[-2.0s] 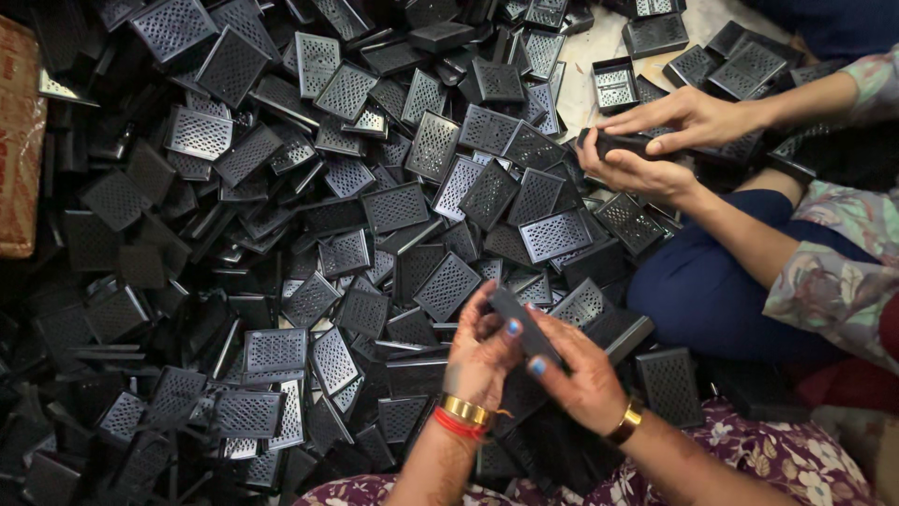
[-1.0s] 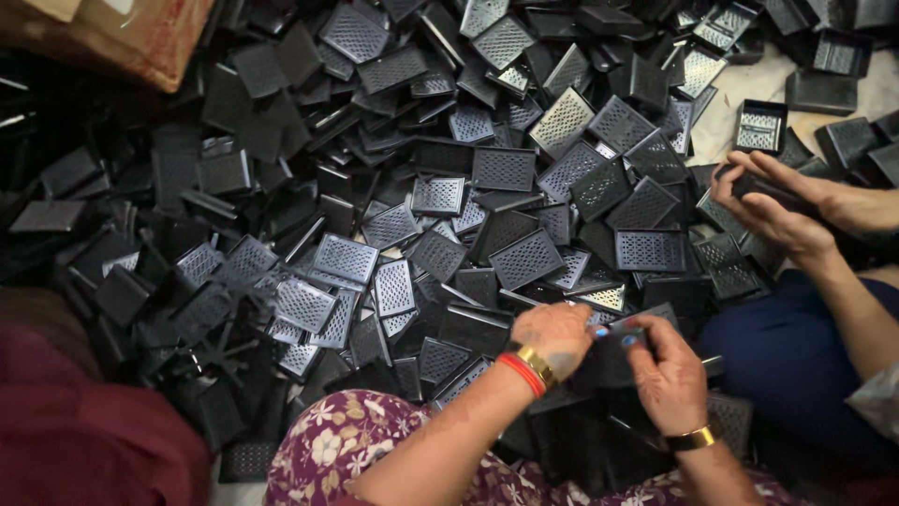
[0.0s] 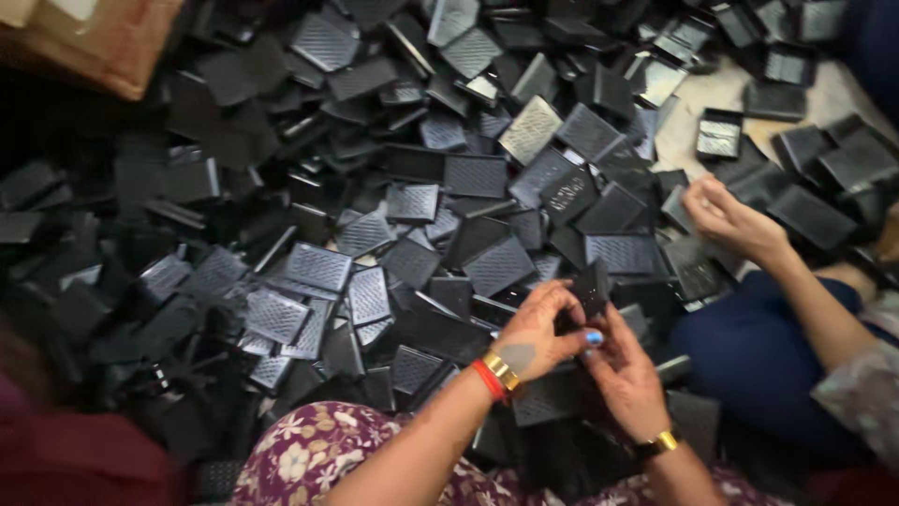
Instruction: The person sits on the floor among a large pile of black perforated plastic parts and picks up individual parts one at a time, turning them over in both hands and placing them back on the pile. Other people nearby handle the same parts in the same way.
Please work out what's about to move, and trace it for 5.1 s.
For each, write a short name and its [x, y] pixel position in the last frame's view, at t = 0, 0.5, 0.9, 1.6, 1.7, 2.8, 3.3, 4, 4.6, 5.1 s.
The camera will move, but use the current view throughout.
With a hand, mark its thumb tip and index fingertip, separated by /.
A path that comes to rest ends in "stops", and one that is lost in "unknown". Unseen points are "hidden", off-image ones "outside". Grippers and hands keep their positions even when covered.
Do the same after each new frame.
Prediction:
black perforated plastic tray: [596, 288] [571, 289] [566, 277] stops
black perforated plastic part: hidden [520, 262] [599, 346] [622, 337] [621, 337] [653, 312] [652, 297] [638, 307] [585, 333] [677, 306]
left hand: [595, 340]/[577, 314] [498, 266]/[498, 243] [539, 319]/[539, 309] [454, 249]/[454, 233] [462, 252]/[462, 224] [558, 342]/[569, 315] [552, 347]/[549, 282] [542, 330]/[539, 292] [446, 333]/[451, 323] [508, 310]/[513, 301]
right hand: [581, 351]/[597, 301] [555, 362]/[584, 301] [599, 339]/[605, 317] [684, 323]/[610, 289] [671, 321]/[608, 289] [566, 353]/[602, 308] [582, 364]/[583, 318] [574, 369]/[588, 320] [577, 334]/[595, 300] [563, 362]/[562, 304]

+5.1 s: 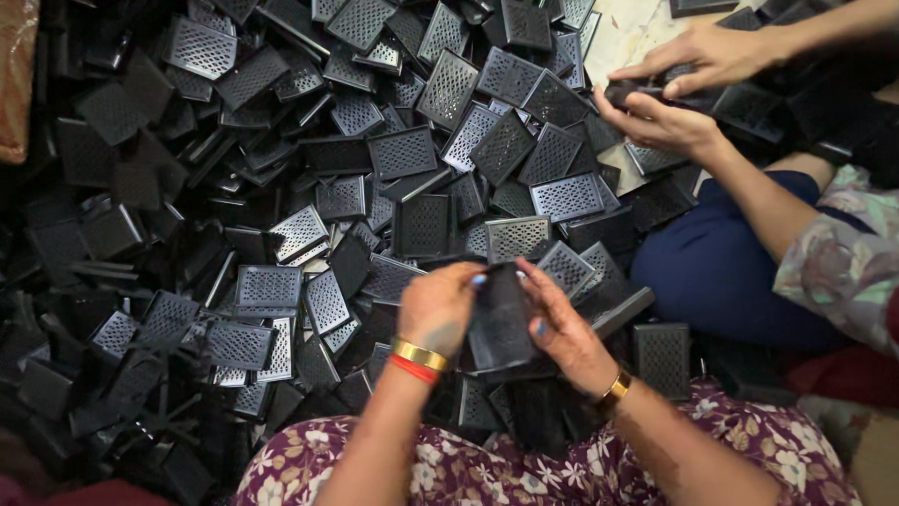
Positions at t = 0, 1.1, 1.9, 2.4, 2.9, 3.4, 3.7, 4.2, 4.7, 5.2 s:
black perforated plastic part: [501, 320] [564, 283] [545, 279] [532, 277] [551, 276] [531, 285] [535, 296] [608, 250] stops
black perforated plastic part: hidden hidden hidden hidden hidden hidden hidden hidden [498, 321] [574, 278]
left hand: [472, 281]/[477, 270] [448, 277]/[451, 274] [536, 310]/[522, 241] [535, 309]/[516, 244] [538, 314]/[516, 246] [534, 311]/[515, 244] [517, 293]/[510, 256] [423, 305]/[426, 297] [472, 282]/[476, 271] [453, 259]/[456, 256]
right hand: [530, 323]/[522, 263] [608, 258]/[562, 236] [567, 311]/[567, 265] [543, 318]/[549, 271] [568, 306]/[572, 263] [528, 331]/[542, 275] [537, 322]/[546, 280] [555, 364]/[543, 337] [532, 337]/[525, 269] [613, 254]/[574, 239]

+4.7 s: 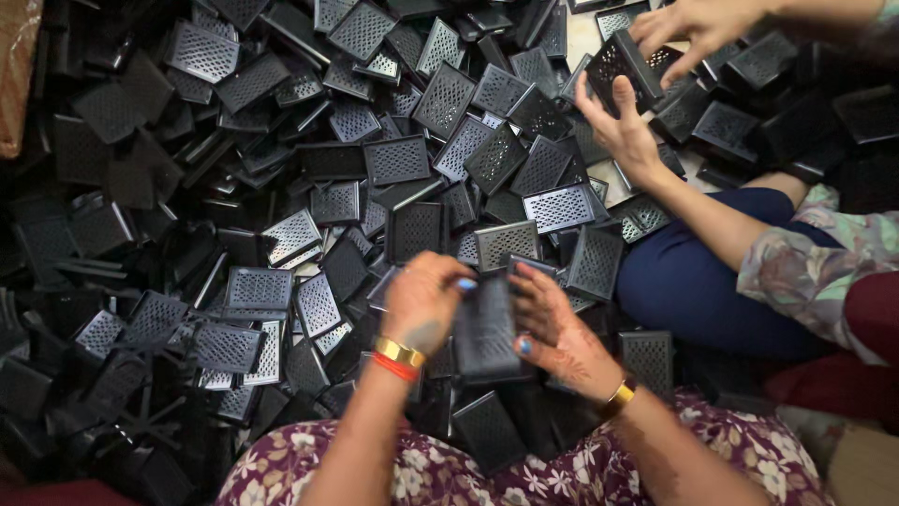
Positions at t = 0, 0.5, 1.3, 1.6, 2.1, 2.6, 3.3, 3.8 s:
black perforated plastic part: [487, 327] [562, 288] [531, 285] [531, 301] [550, 292] [522, 293] [528, 280] [528, 280]
black perforated plastic lid: hidden hidden [510, 287] [407, 248] [395, 253] stops
left hand: [463, 289]/[467, 279] [445, 267]/[447, 264] [520, 303]/[510, 286] [507, 296]/[481, 241] [530, 324]/[510, 264] [504, 289]/[487, 250] [409, 273]/[409, 238] [441, 277]/[440, 273]
right hand: [520, 344]/[515, 277] [600, 265]/[563, 249] [519, 322]/[544, 262] [524, 329]/[541, 265] [557, 307]/[561, 264] [523, 325]/[536, 290] [571, 350]/[566, 309] [593, 403]/[581, 358]

